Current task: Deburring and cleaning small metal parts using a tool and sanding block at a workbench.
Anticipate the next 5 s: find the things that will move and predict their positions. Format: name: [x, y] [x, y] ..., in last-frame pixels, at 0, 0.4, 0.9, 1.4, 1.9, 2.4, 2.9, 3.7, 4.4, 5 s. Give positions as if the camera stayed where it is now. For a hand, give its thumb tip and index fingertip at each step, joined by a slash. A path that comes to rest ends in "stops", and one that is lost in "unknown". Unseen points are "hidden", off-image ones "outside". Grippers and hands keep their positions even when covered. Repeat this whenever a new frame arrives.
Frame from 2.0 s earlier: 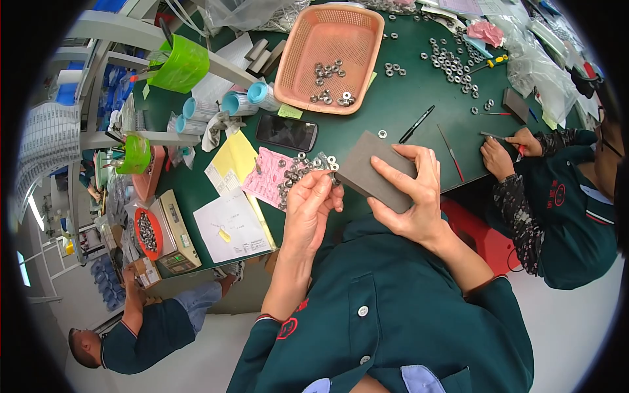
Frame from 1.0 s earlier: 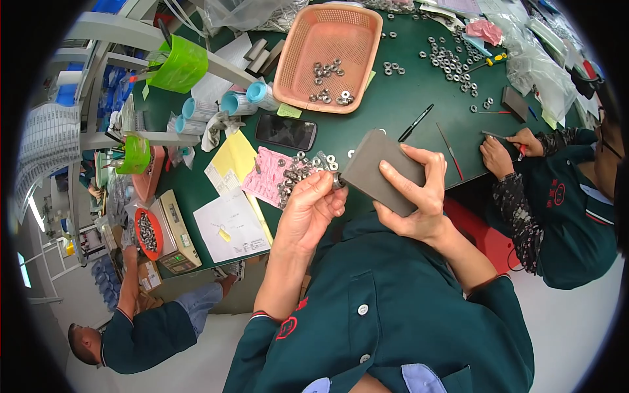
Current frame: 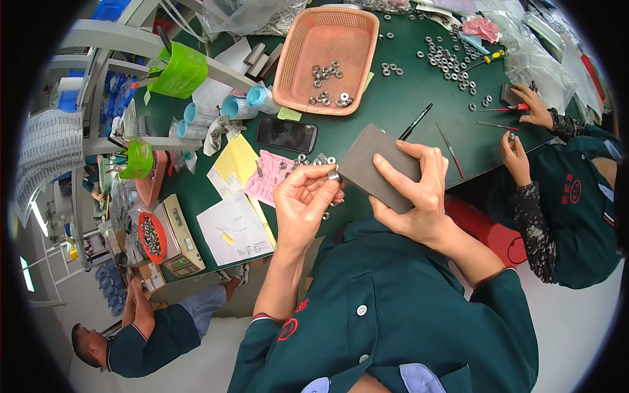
gray sanding block: [379, 168] [385, 159] [374, 169] [374, 171] [374, 170] [375, 168] [388, 156] [378, 167] [366, 181] [374, 162]
small metal ring part: [334, 175] [326, 178] [329, 177] [333, 183] [332, 183] [328, 179] [326, 177] [373, 356] [336, 180] [330, 175]
left hand: [331, 182]/[330, 168] [308, 174]/[326, 171] [317, 177]/[330, 175] [320, 180]/[331, 186] [319, 175]/[333, 179] [313, 178]/[329, 176] [313, 176]/[326, 180] [347, 340]/[377, 304] [321, 171]/[333, 168] [319, 177]/[331, 167]
right hand: [383, 196]/[378, 157] [383, 189]/[385, 147] [378, 199]/[371, 158] [380, 200]/[369, 165] [382, 192]/[370, 164] [377, 195]/[372, 157] [387, 184]/[385, 146] [380, 189]/[378, 160] [372, 198]/[357, 174] [375, 180]/[374, 148]

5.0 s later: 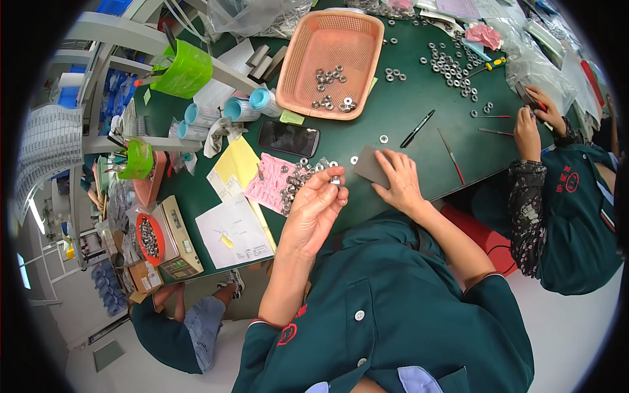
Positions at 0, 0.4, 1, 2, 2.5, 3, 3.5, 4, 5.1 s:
gray sanding block: [376, 168] [395, 159] stops
small metal ring part: [335, 181] [337, 185] [334, 185] [329, 189] [338, 207] [338, 210] [339, 222] [325, 195] [336, 197]
red-handled needle file: hidden [390, 183] [390, 185] [398, 194] [389, 193] [372, 205] [366, 223] [402, 171] [368, 186]
left hand: [324, 183]/[337, 173] [319, 184]/[337, 174] [313, 178]/[335, 179] [310, 184]/[329, 186] [319, 197]/[339, 209] [315, 201]/[336, 212] [318, 207]/[339, 223] [301, 184]/[327, 200] [312, 188]/[335, 198]
right hand: [377, 186]/[377, 154] [395, 173]/[399, 147] [396, 196]/[396, 192] [413, 206]/[404, 203] [400, 184]/[391, 188] [381, 194]/[374, 196] [376, 213]/[372, 211] [439, 165]/[420, 164] [390, 170]/[379, 176]

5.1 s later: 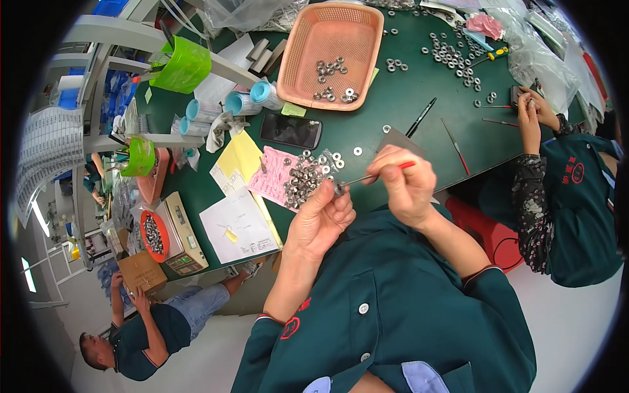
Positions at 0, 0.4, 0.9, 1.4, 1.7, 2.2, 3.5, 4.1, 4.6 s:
small metal ring part: [339, 189] [327, 182] [332, 184] [335, 187] [334, 186] [336, 183] hidden [357, 166] [355, 171]
red-handled needle file: [371, 177] [408, 164] [389, 180] [390, 193] [397, 195] [384, 205] [447, 177] [437, 167] [435, 170]
left hand: [315, 180]/[339, 190] [307, 183]/[326, 177] [315, 186]/[328, 183] [316, 187]/[331, 185] [317, 187]/[332, 185] [319, 185]/[333, 182] [460, 348]/[471, 315] [348, 169]/[361, 153] [345, 173]/[359, 158]
right hand: [393, 160]/[383, 166] [443, 158]/[424, 158] [403, 174]/[399, 175] [400, 193]/[401, 190] [407, 194]/[408, 193] [384, 218]/[386, 205] [471, 183]/[460, 180] [463, 166]/[450, 168] [462, 169]/[449, 169]

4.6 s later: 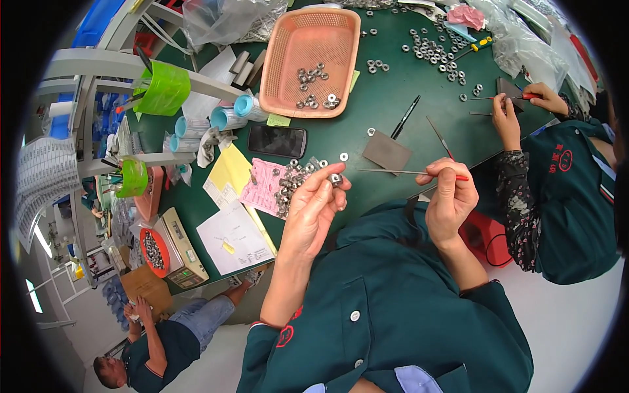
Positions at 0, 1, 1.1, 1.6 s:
red-handled needle file: [414, 173] [406, 183] [403, 184] [421, 180]
left hand: [325, 182]/[339, 166] [343, 196]/[332, 178] [343, 198]/[332, 180] [337, 170]/[331, 163]
right hand: [442, 170]/[429, 171] [437, 181]/[425, 180] stops

